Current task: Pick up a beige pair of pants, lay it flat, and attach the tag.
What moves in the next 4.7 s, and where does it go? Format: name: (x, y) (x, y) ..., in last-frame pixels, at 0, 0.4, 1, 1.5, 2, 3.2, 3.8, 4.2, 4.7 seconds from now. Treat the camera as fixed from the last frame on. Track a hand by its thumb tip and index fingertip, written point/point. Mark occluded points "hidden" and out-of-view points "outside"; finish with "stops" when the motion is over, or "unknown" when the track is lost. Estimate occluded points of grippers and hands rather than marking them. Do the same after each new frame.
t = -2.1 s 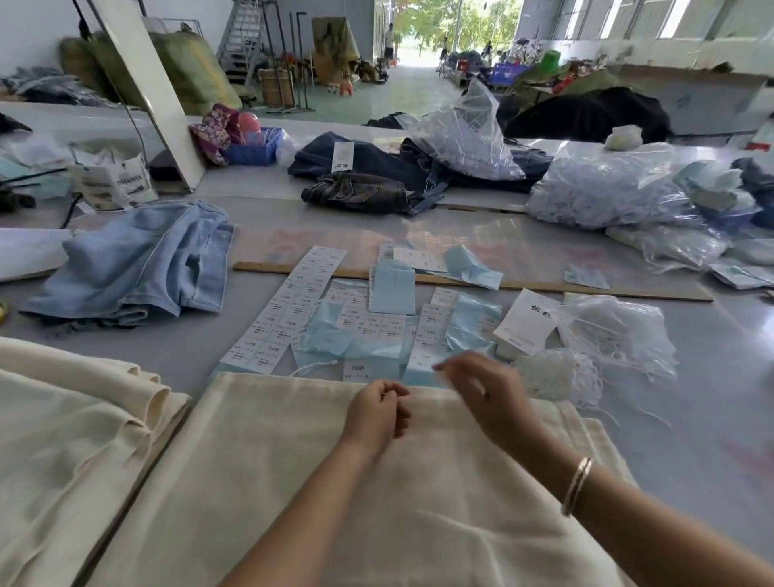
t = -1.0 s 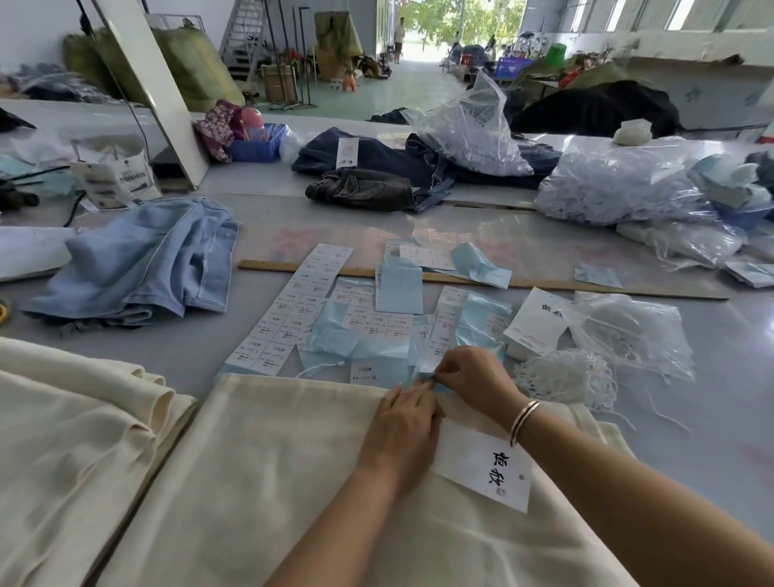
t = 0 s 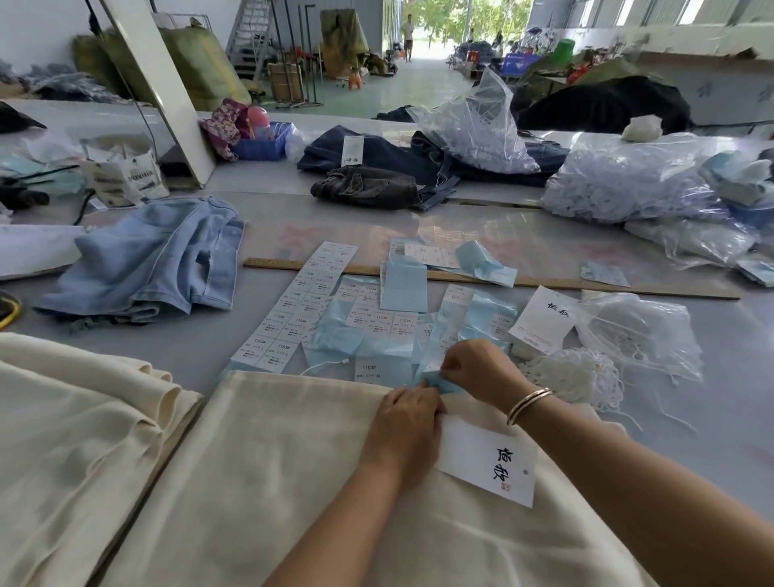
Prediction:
white hang tag: (484, 460) (484, 460) (453, 448) (443, 465) (447, 474) (467, 493) (467, 493) (467, 493) (467, 475)
white tag string: hidden hidden hidden hidden hidden (529, 367) (523, 363) (502, 402) (541, 377)
small white sticker: (443, 361) (470, 314) (450, 416) (432, 434) (437, 449) hidden (450, 461) (455, 460) (460, 459)
left hand: (436, 403)/(442, 400) (434, 405)/(438, 402) (448, 453)/(467, 432) (418, 432)/(447, 430) (431, 427)/(447, 434) (529, 366)/(520, 352) (484, 326)/(480, 328) (495, 405)/(494, 404) (491, 468)/(463, 417)
right hand: (443, 365)/(445, 366) (481, 305)/(483, 310) (460, 418)/(456, 411) (444, 453)/(435, 440) (438, 483)/(423, 460) (535, 374)/(534, 369) (571, 378)/(569, 358) (503, 380)/(468, 386) (542, 380)/(525, 375)

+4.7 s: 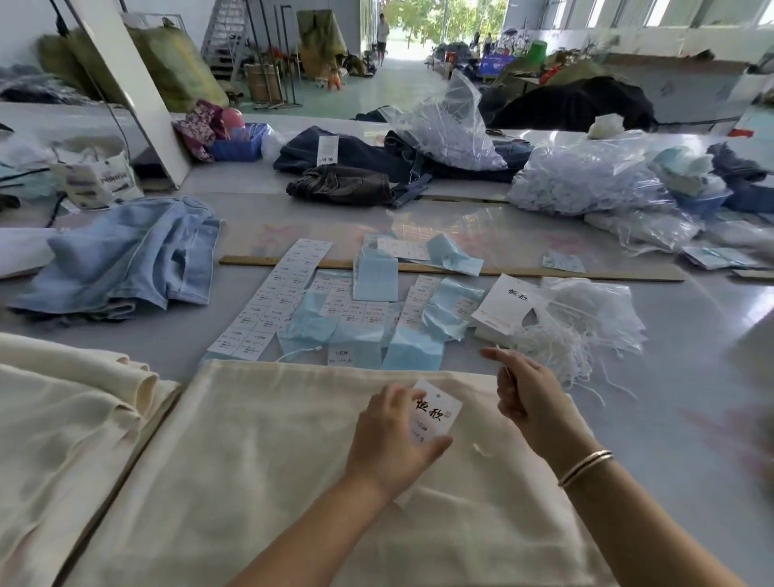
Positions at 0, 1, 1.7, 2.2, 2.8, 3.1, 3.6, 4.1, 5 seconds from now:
beige pants: (341, 478) (341, 478) (341, 478) (341, 478) (341, 478) (351, 481) (317, 481) (320, 478) (300, 490)
white hang tag: (421, 436) (406, 439) (412, 452) (416, 464) (546, 456) (498, 456) (363, 522) (525, 406) (488, 464)
white tag string: (493, 352) (433, 389) (429, 403) (434, 391) (590, 436) (566, 424) (455, 463) (428, 390) (381, 437)
small white sticker: (423, 430) hidden hidden (422, 450) (554, 453) (503, 448) (375, 506) hidden hidden
left hand: (449, 435)/(425, 392) (410, 413)/(431, 388) (425, 397)/(428, 402) (439, 376)/(437, 386) (440, 423)/(455, 423) (437, 385)/(454, 399) (383, 429)/(383, 437) (375, 443)/(381, 434) (371, 432)/(369, 438)
right hand: (495, 355)/(480, 351) (434, 388)/(432, 406) (432, 395)/(431, 407) (459, 382)/(454, 372) (589, 430)/(579, 445) (560, 411)/(541, 435) (448, 480)/(434, 498) (435, 402)/(416, 396) (379, 435)/(393, 451)

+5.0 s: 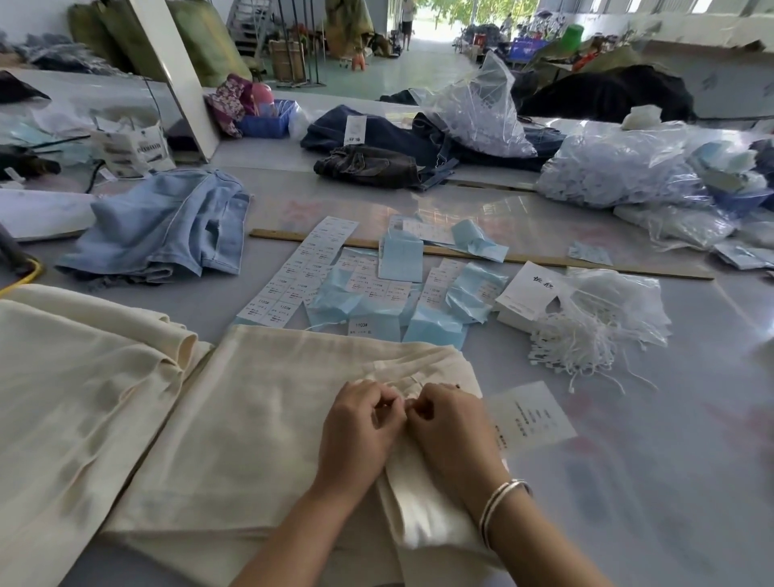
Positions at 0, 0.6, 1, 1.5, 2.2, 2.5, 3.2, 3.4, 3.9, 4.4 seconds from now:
white hang tag: (522, 419) (522, 419) (522, 419) (498, 439) (498, 452) (468, 448) (470, 450) (470, 449) (474, 451) (497, 449)
white tag string: (408, 405) (419, 392) (391, 383) (399, 393) (413, 394) (425, 398) (426, 412) (424, 411) (419, 406) hidden
left hand: (398, 400)/(397, 405) (409, 395)/(416, 371) (372, 376)/(377, 379) (386, 397)/(403, 377) (408, 391)/(417, 389) (420, 401)/(427, 395) (420, 402)/(425, 398) (416, 405)/(422, 397) (413, 401)/(417, 392) (210, 354)/(224, 346)
right hand: (406, 404)/(419, 419) (421, 397)/(432, 414) (427, 407)/(424, 400) (416, 423)/(398, 411) (431, 399)/(418, 392) (431, 386)/(419, 384) (422, 397)/(412, 394) (420, 396)/(411, 395) (421, 401)/(412, 401) (385, 361)/(358, 362)

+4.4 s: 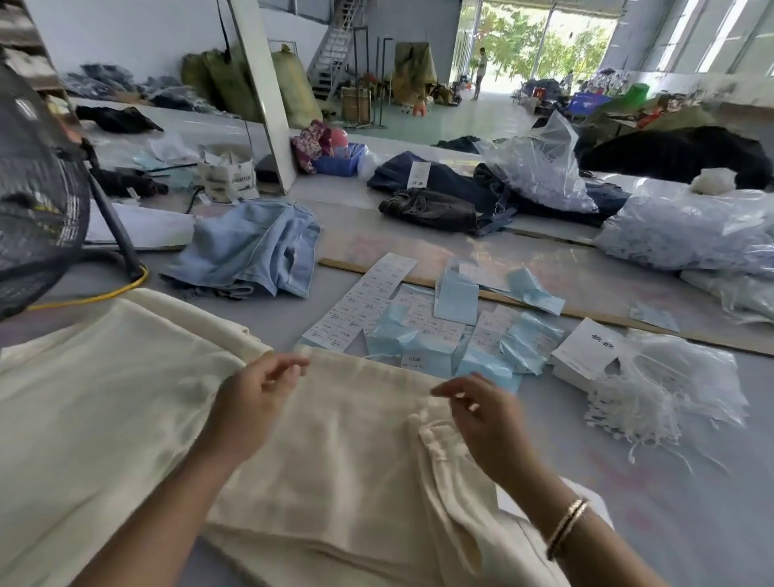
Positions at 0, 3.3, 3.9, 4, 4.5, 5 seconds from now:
beige pants: (121, 411) (484, 415) (449, 478) (459, 480) (428, 477) (418, 478)
left hand: (292, 370)/(308, 365) (278, 349)/(303, 360) (461, 445)/(465, 410) (478, 478)/(483, 428) (481, 427)/(514, 447) (473, 455)/(494, 446)
right hand: (446, 399)/(423, 396) (586, 535)/(532, 460) (656, 485)/(685, 506) (658, 506)/(671, 518) (472, 466)/(470, 424) (527, 447)/(512, 427)

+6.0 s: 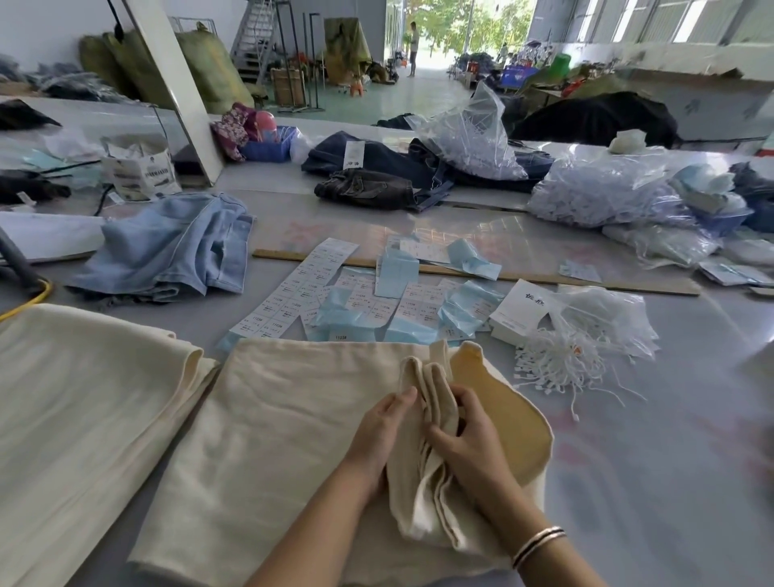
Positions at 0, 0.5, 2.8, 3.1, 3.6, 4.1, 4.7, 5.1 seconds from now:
beige pants: (353, 458) (353, 459) (405, 476) (403, 468) stops
white hang tag: hidden hidden hidden (525, 306) (525, 303) (520, 304) (393, 404) (402, 412)
left hand: (417, 389)/(431, 396) (405, 398)/(418, 409) (470, 468)/(476, 428) (473, 490)/(472, 459) (477, 492)/(475, 463) (467, 444)/(472, 425) (419, 354)/(399, 361) (414, 372)/(420, 352)
right hand: (423, 423)/(433, 388) (444, 421)/(442, 396) (655, 454)/(638, 449) (533, 339)/(528, 332) (531, 323)/(528, 331) (515, 317)/(522, 331) (445, 325)/(439, 318) (432, 332)/(434, 330)

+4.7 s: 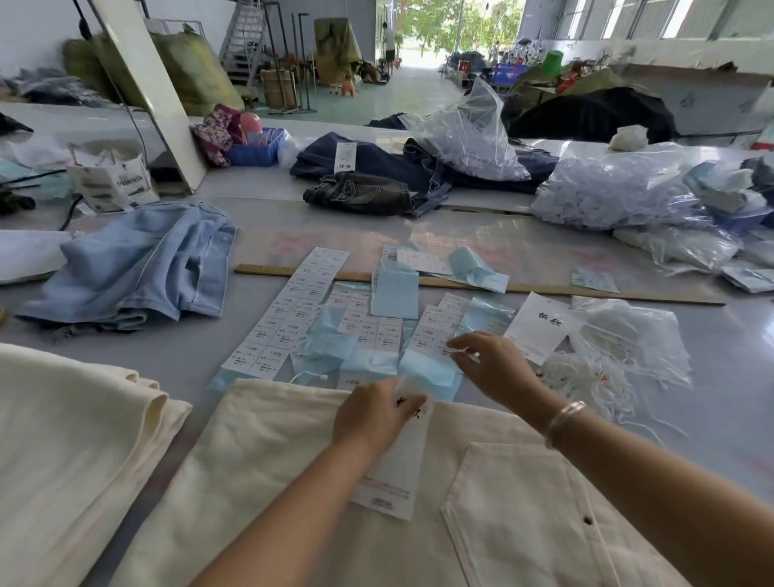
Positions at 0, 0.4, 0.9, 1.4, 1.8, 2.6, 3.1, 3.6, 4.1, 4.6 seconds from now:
white hang tag: (395, 454) (406, 463) (405, 465) (397, 430) (431, 495) (424, 495) (446, 518) stops
white tag string: hidden hidden hidden hidden hidden hidden hidden hidden (540, 396) (514, 411)
small white sticker: hidden (437, 346) (448, 345) (556, 272) (442, 487) (428, 486) (456, 509) (448, 503) stops
blue-backed sticker sheet: (443, 341) (446, 339) (441, 345) (458, 339) stops
left hand: (423, 389)/(401, 396) (418, 410)/(424, 385) (419, 405)/(420, 384) (402, 380)/(404, 374) (407, 428)/(421, 427) (424, 456)/(422, 427) (458, 466)/(438, 403) (434, 424)/(429, 411) (535, 387)/(518, 394) (479, 372)/(462, 403)
right hand: (452, 353)/(445, 343) (437, 357)/(439, 353) (438, 348)/(445, 351) (549, 263)/(552, 284) (444, 488)/(438, 472) (425, 520)/(417, 470) (519, 422)/(513, 446) (539, 398)/(538, 396) (540, 407)/(539, 402) (564, 416)/(543, 396)

